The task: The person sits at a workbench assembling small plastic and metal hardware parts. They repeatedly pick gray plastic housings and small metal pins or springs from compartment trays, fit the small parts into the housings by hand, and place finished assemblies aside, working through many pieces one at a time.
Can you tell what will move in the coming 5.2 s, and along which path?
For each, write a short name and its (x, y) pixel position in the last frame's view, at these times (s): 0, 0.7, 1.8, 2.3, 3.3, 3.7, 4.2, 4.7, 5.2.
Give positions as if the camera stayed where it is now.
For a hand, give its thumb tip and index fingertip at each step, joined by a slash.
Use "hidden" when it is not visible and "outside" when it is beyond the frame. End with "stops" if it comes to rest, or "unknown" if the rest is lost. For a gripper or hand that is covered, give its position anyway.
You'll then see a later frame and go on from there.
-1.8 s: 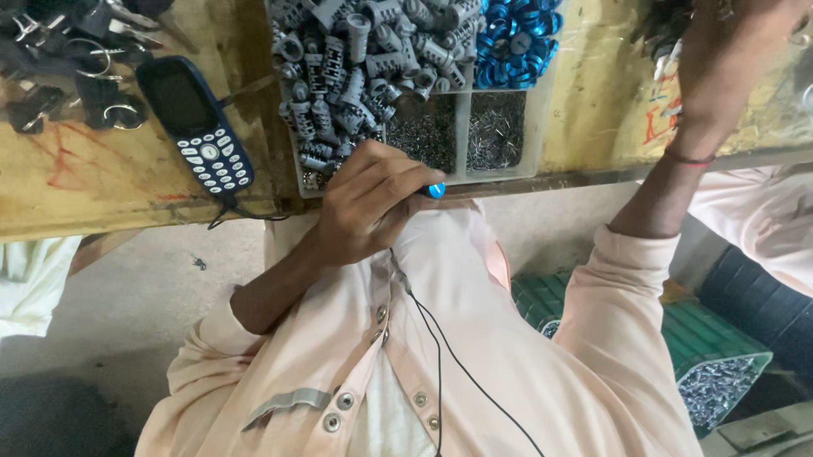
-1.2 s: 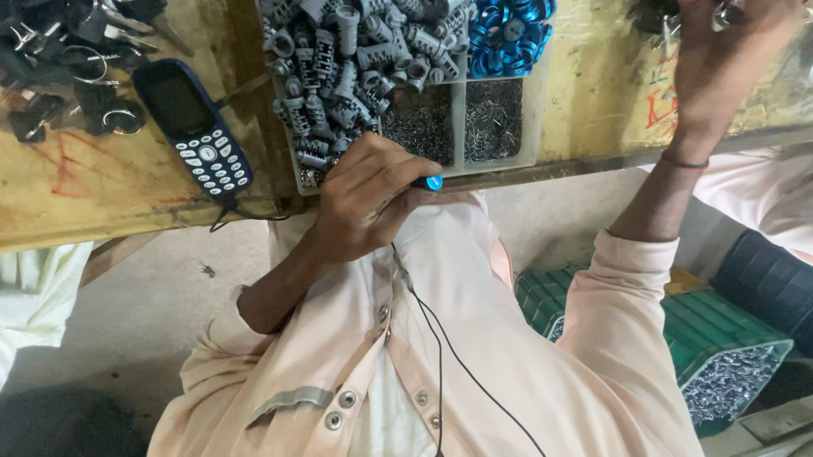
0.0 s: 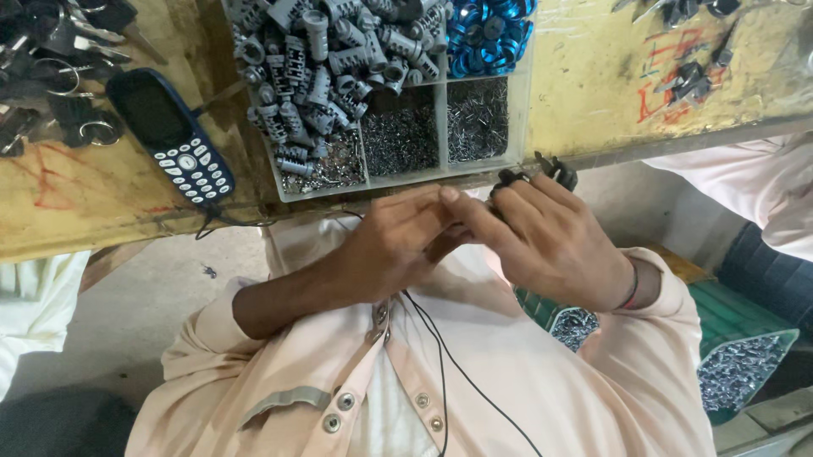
bunch of black-headed keys: (544, 175) (591, 91) stops
small metal shutter with spring: hidden hidden (394, 180) (411, 184) (409, 199) (419, 190) (420, 208) (401, 213) (432, 231)
left hand: (471, 245)/(475, 216) (337, 186)/(332, 175) (386, 193)/(387, 174) (397, 185)/(403, 168) (406, 201)/(407, 192) (412, 196)/(410, 181) (409, 212)/(410, 199) (402, 223)/(403, 212) (425, 238)/(425, 229)
right hand: (495, 230)/(465, 185) (407, 159)/(426, 149) (416, 164)/(421, 153) (422, 177)/(413, 179) (468, 150)/(479, 141) (447, 203)/(448, 194) (434, 216)/(435, 206) (414, 211)/(410, 210) (409, 111)/(415, 84)

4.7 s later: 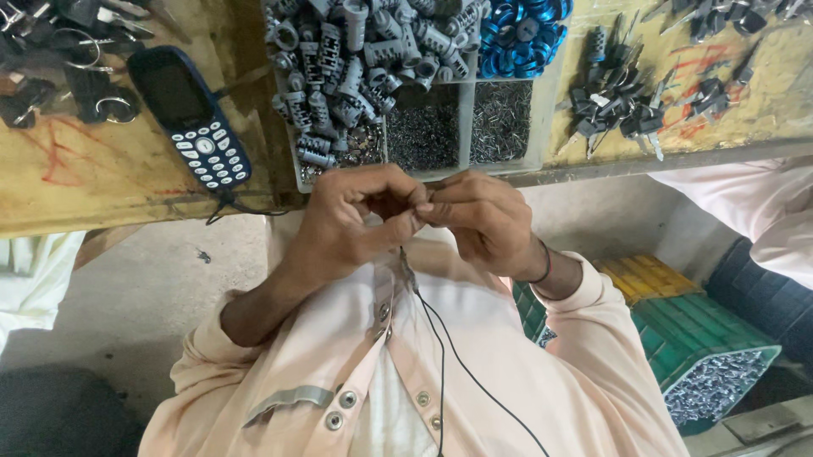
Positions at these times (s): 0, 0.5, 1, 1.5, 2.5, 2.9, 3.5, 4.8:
gray lock cylinder: hidden hidden (437, 92) (439, 99) (433, 181) (444, 190) (445, 193) hidden
small metal shutter with spring: (418, 209) (448, 230) (449, 213) (447, 205) hidden hidden hidden hidden
left hand: (419, 220)/(420, 209) (441, 237)/(441, 227) (438, 219)/(440, 211) (435, 215)/(437, 205) (432, 196)/(416, 195) (440, 205)/(441, 182) (443, 204)/(444, 189) (457, 235)/(455, 201)
right hand: (431, 208)/(428, 208) (432, 107)/(442, 80) (439, 102)/(454, 87) (444, 111)/(447, 86) (459, 193)/(448, 179) (443, 212)/(453, 169) (557, 33)/(564, 27) (461, 216)/(467, 178)

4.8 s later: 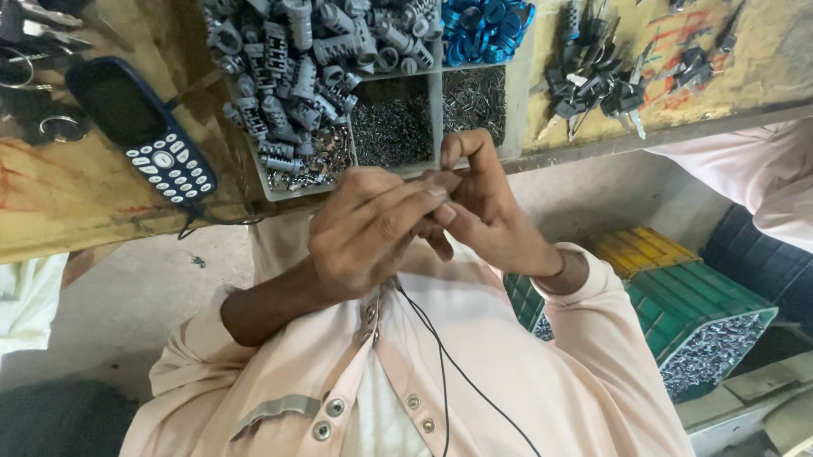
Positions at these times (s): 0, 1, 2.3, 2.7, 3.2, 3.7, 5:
bunch of black-headed keys: (594, 86) (500, 134) (595, 40) stops
left hand: (436, 230)/(428, 196) (425, 202)/(431, 176) (311, 170)/(310, 168) (335, 174)/(324, 154) (401, 174)/(399, 142) (403, 179)/(412, 161) (402, 183)/(414, 169)
right hand: (440, 209)/(443, 169) (464, 201)/(446, 169) (389, 140)/(400, 124) (388, 143)/(397, 130) (437, 156)/(434, 153) (432, 174)/(431, 163) (428, 185)/(440, 175)

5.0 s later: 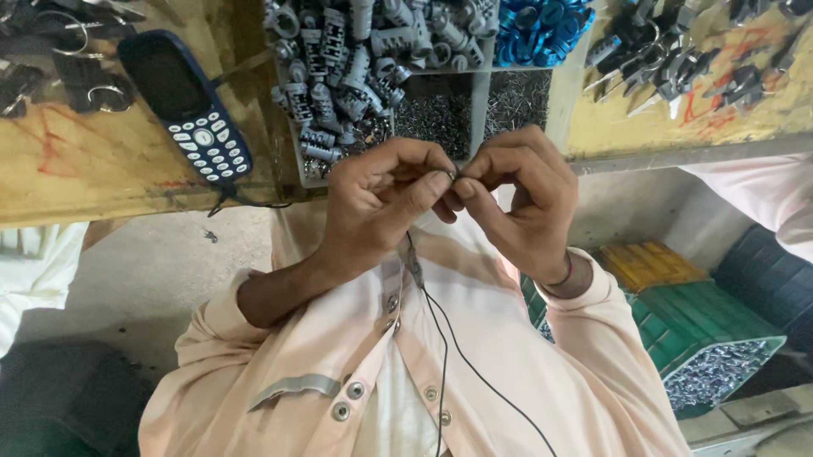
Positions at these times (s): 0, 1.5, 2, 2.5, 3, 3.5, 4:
small metal shutter with spring: (455, 176) (455, 227) (434, 196) hidden hidden hidden hidden
left hand: (439, 180)/(450, 167) (443, 232)/(444, 221) (423, 194)/(429, 192) (434, 193)/(424, 193) (440, 198)/(429, 198) (448, 192)/(448, 160) (444, 198)/(453, 190)
right hand: (462, 183)/(475, 174) (450, 102)/(461, 89) (458, 183)/(478, 143) (457, 167)/(458, 158) (468, 175)/(462, 169) (438, 194)/(454, 164) (588, 29)/(613, 29)

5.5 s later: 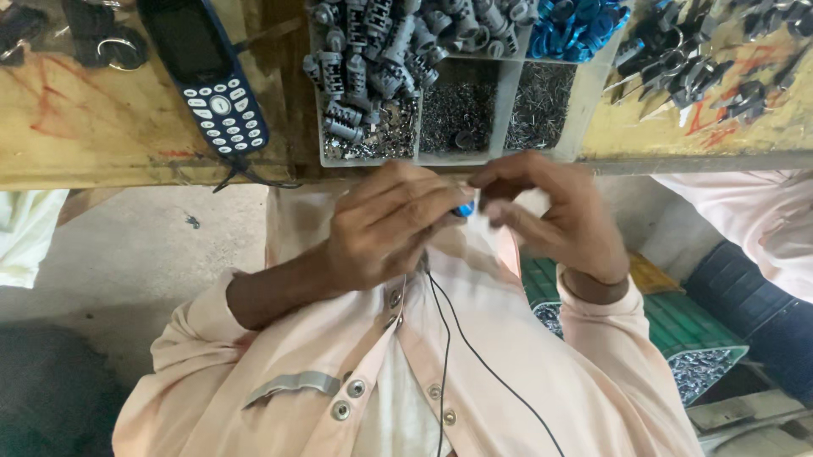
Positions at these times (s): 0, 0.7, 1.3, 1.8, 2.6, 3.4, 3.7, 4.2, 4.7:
bunch of black-headed keys: (671, 63) (671, 63) (671, 63) (671, 63) (574, 151) (657, 82) stops
gray lock cylinder: (460, 206) (460, 203) (469, 207) (476, 209) (489, 194) hidden hidden hidden hidden
blue metal cap: (465, 208) (464, 207) (473, 209) (480, 211) (493, 194) hidden hidden hidden hidden
left hand: (457, 214)/(462, 186) (455, 204)/(466, 189) (475, 210)/(483, 188) (485, 215)/(490, 187) (477, 194)/(496, 165) (369, 157)/(374, 144) (379, 168)/(381, 158) (415, 167)/(414, 149) (425, 164)/(425, 150)
right hand: (469, 205)/(468, 178) (579, 77)/(579, 76) (474, 219)/(452, 184) (613, 124)/(634, 65) (535, 182)/(545, 186) (445, 140)/(454, 125) (455, 140)/(463, 127) (446, 141)/(452, 120) (450, 134)/(458, 119)

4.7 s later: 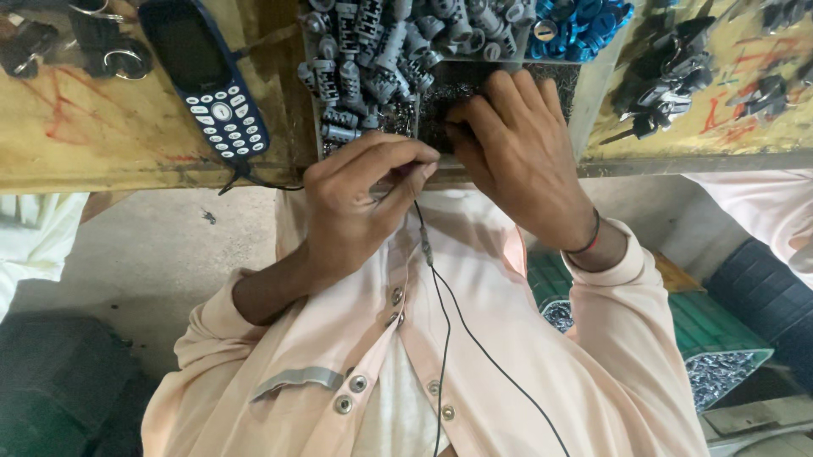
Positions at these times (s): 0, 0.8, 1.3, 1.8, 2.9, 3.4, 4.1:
small metal shutter with spring: hidden (463, 150) (463, 160) (459, 161) (476, 163) (482, 171) (478, 171)
left hand: (426, 165)/(426, 151) (451, 155)/(455, 132) (447, 169)/(455, 143) (447, 166)/(449, 142) (459, 166)/(472, 157) (465, 176)/(473, 162) (462, 173)/(469, 163)
right hand: (453, 133)/(461, 118) (471, 160)/(476, 144) (473, 170)/(476, 156) (473, 172)/(479, 159) (485, 173)/(495, 164) (497, 170)/(494, 167) (481, 172)/(499, 159)

